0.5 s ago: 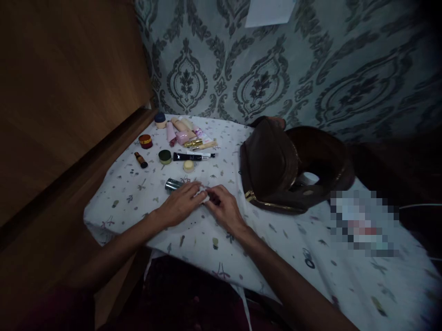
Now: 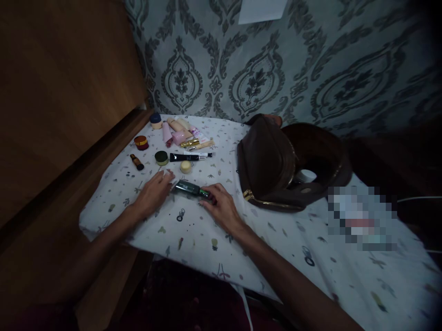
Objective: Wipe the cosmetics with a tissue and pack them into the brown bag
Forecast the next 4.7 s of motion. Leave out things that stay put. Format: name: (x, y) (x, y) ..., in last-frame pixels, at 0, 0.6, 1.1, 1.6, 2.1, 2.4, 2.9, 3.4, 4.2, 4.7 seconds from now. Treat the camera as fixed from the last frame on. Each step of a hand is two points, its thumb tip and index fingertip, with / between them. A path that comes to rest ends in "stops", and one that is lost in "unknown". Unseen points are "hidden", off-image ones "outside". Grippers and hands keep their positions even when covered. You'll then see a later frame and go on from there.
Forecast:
dark green cosmetic bottle: (190, 188) (192, 186) (187, 183) (193, 187) (187, 183) (197, 186) (197, 192) (202, 193) stops
white tissue: (171, 185) (172, 180) (202, 194) (174, 181) (204, 194) (183, 182) (177, 192) (193, 193) (203, 192) (174, 187)
left hand: (172, 185)/(176, 180) (174, 184)/(176, 177) (193, 195)/(204, 190) (173, 181)/(179, 173) (196, 197)/(208, 188) (182, 187)/(190, 173) (173, 195)/(184, 182) (189, 197)/(197, 182) (197, 196)/(207, 181) (175, 193)/(181, 178)
right hand: (202, 199)/(198, 190) (203, 195)/(200, 188) (207, 192)/(203, 193) (203, 198)/(201, 191) (206, 195)/(205, 188) (207, 191)/(204, 184) (207, 194)/(206, 188) (209, 193)/(211, 198) (208, 195)/(207, 191) (216, 184)/(217, 195)

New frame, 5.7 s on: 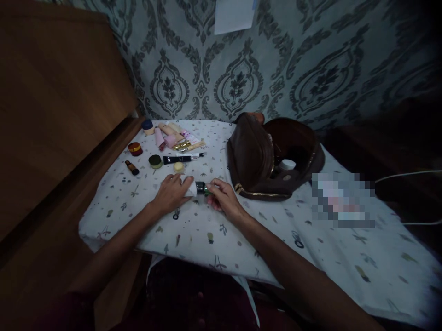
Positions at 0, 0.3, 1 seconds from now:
dark green cosmetic bottle: (196, 188) (194, 183) (187, 184)
white tissue: (191, 188) (175, 183) hidden
left hand: (189, 196)/(192, 181) (182, 192)/(184, 176) unknown

